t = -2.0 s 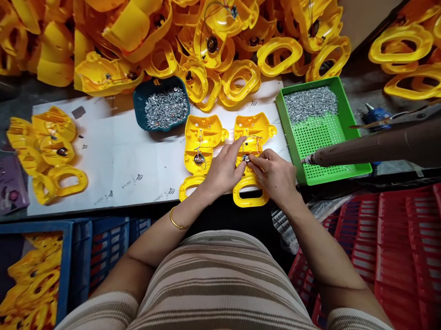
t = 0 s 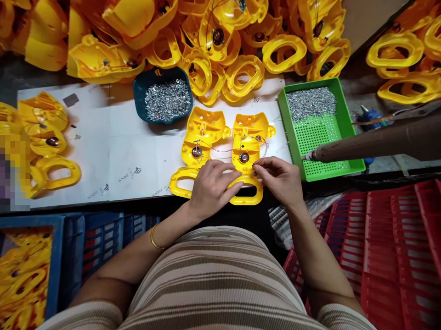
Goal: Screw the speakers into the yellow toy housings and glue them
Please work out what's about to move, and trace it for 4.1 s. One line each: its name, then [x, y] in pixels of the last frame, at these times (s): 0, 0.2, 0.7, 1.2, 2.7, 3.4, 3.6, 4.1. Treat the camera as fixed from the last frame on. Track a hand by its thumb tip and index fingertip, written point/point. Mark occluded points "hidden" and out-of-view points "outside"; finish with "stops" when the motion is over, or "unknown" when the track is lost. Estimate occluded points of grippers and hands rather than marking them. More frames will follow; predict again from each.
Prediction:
yellow toy housing with ring handle: [198, 150] [198, 150] [198, 150] [198, 150] [198, 150] [206, 151] [206, 152] [210, 150]
yellow toy housing with ring handle: [247, 154] [248, 153] [247, 153] [249, 151] [232, 145] stops
small round wired speaker: [197, 152] [197, 152] [197, 152] [197, 152] [194, 158] [214, 155] [212, 158] [205, 157]
left hand: [241, 183]/[241, 174] [242, 196]/[241, 178] [239, 201]/[241, 180] [243, 195]/[240, 177] [195, 149]/[195, 152] [199, 148]/[204, 135] [202, 144]/[203, 141] [200, 139]/[202, 132]
right hand: [254, 166]/[254, 165] [250, 168]/[249, 167] [248, 174]/[246, 169] [264, 182]/[253, 166] [202, 163]/[201, 155] [218, 159]/[223, 154] [216, 162]/[221, 158] [208, 158]/[214, 156]

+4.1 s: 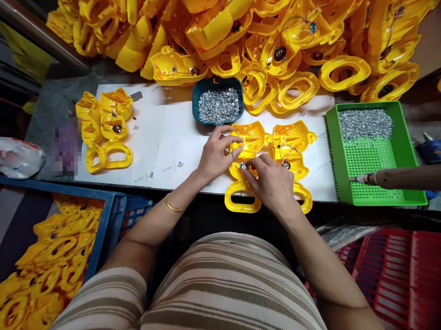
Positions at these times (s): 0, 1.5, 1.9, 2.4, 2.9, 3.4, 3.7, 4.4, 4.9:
left hand: [239, 148]/[241, 142] [237, 169]/[245, 149] [235, 169]/[243, 150] [236, 169]/[242, 147] [245, 168]/[247, 162] [249, 160]/[248, 155] [230, 168]/[233, 158] [234, 192]/[229, 171] [230, 190]/[229, 172]
right hand: [244, 167]/[248, 166] [248, 165]/[245, 165] [244, 170]/[241, 167] [277, 152]/[276, 150] [247, 174]/[248, 175] [245, 182]/[250, 181] [247, 175]/[251, 173] [242, 174]/[241, 175] [248, 190]/[239, 178]

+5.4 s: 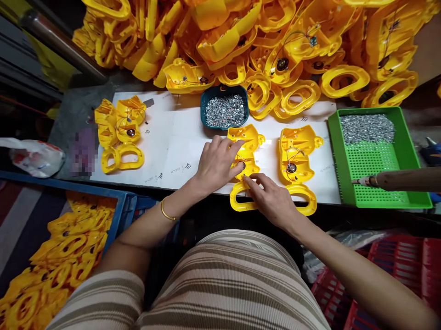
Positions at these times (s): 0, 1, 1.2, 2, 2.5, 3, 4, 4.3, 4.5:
yellow toy housing with ring handle: [245, 163] [246, 170] [246, 173] [247, 176] [245, 175] [244, 175] [240, 181] [239, 183] [238, 184]
electric screwdriver: [404, 181] [404, 181] [404, 181] [404, 181] [404, 181] [404, 181] [404, 181] outside outside
left hand: [239, 160]/[241, 142] [248, 155]/[245, 154] [249, 165]/[246, 153] [256, 159]/[261, 153] [254, 160]/[256, 157] [256, 159]/[256, 158] unknown
right hand: [256, 190]/[244, 178] [257, 158]/[255, 160] [264, 155]/[261, 158] [264, 157]/[263, 164] [265, 161]/[261, 158] [262, 162]/[258, 158] outside/[428, 167] outside outside

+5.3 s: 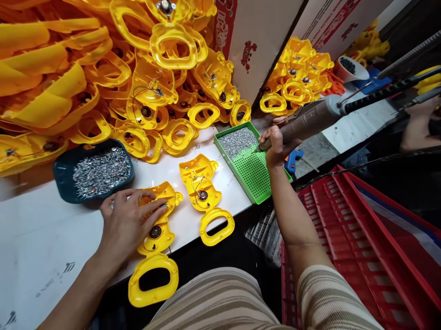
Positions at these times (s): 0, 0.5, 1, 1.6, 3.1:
yellow toy housing with ring handle: [157, 230] [156, 231] [162, 222] [153, 223] [146, 225]
electric screwdriver: [307, 122] [306, 121] [297, 139] [187, 156] [271, 125]
left hand: [160, 203]/[165, 201] [161, 204]/[164, 201] [170, 199]/[171, 193] [168, 193]/[169, 194] [159, 200]/[163, 195]
right hand: [276, 123]/[275, 123] [276, 122]/[274, 123] [288, 126]/[278, 121] [145, 184]/[148, 166] [235, 141]/[230, 125]

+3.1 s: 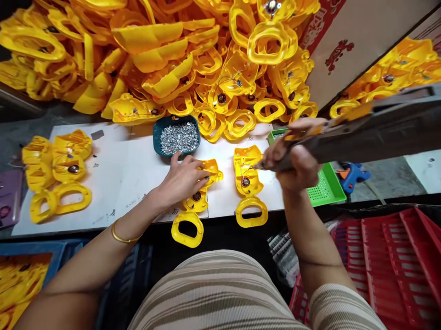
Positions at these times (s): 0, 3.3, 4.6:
electric screwdriver: [358, 138] [360, 170] [360, 170]
left hand: [208, 179]/[210, 176] [240, 164]/[241, 154] [250, 164]/[254, 163]
right hand: [309, 145]/[303, 129] [289, 212]/[286, 200] unknown

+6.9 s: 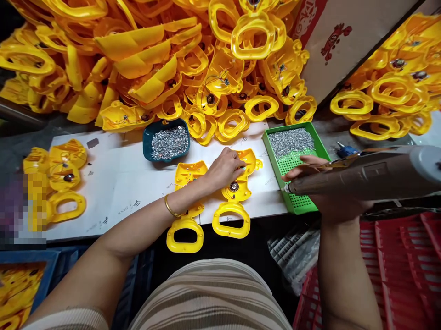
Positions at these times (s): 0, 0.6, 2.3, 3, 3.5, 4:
electric screwdriver: [369, 176] outside hidden [313, 127] [328, 130] [342, 133]
right hand: [361, 173]/[304, 157] [383, 175]/[365, 157] unknown

